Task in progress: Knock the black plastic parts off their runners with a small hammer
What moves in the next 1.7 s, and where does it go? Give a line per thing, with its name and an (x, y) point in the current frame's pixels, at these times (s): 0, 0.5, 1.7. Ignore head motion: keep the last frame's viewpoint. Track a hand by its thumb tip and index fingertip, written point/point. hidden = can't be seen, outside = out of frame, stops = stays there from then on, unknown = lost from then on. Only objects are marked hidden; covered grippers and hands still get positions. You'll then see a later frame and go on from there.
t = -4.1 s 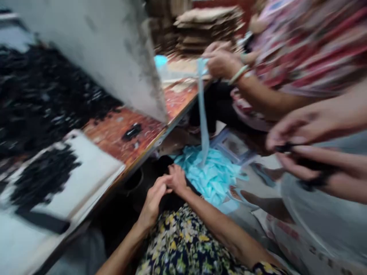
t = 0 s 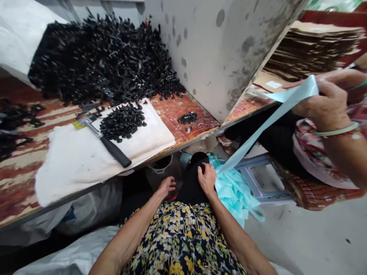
right hand: (199, 167)/(200, 164) (215, 169)/(214, 166) (213, 156)/(211, 149)

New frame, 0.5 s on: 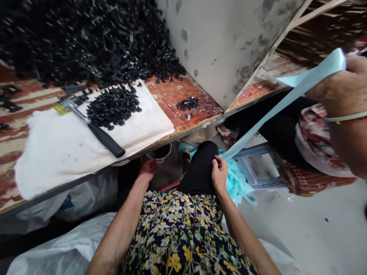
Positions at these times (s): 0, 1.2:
right hand: (214, 158)/(213, 155) (215, 144)/(213, 137)

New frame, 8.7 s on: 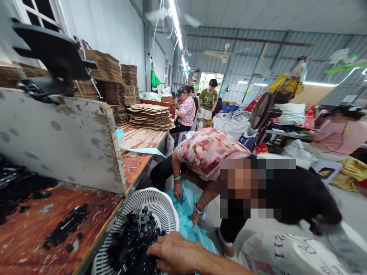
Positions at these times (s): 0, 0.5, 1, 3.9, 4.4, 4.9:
white plastic colander basket: hidden (151, 243) (173, 244) (164, 246) outside (122, 273)
right hand: (158, 266)/(149, 258) (160, 244)/(152, 221) (173, 229)/(174, 207) outside/(195, 274) (157, 247)/(153, 249) (91, 227)/(88, 210)

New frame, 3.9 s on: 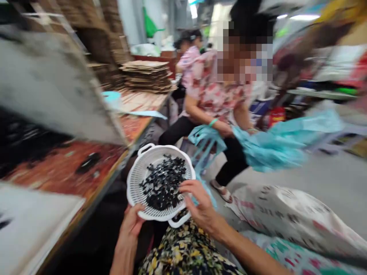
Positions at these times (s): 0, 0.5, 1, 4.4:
white plastic colander basket: (161, 183) (131, 200) (132, 196) (131, 196)
left hand: (145, 207)/(141, 192) (118, 224)/(112, 228) (113, 223)/(107, 226) (102, 221)/(94, 225)
right hand: (185, 196)/(177, 194) (150, 180)/(148, 181) (99, 166)/(96, 157) (64, 181)/(66, 186)

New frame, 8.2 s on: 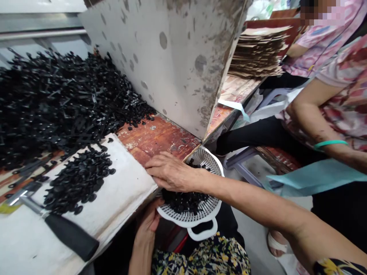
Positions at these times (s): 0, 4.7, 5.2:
right hand: (153, 181)/(147, 181) (211, 174)/(210, 177) (208, 175)/(208, 178)

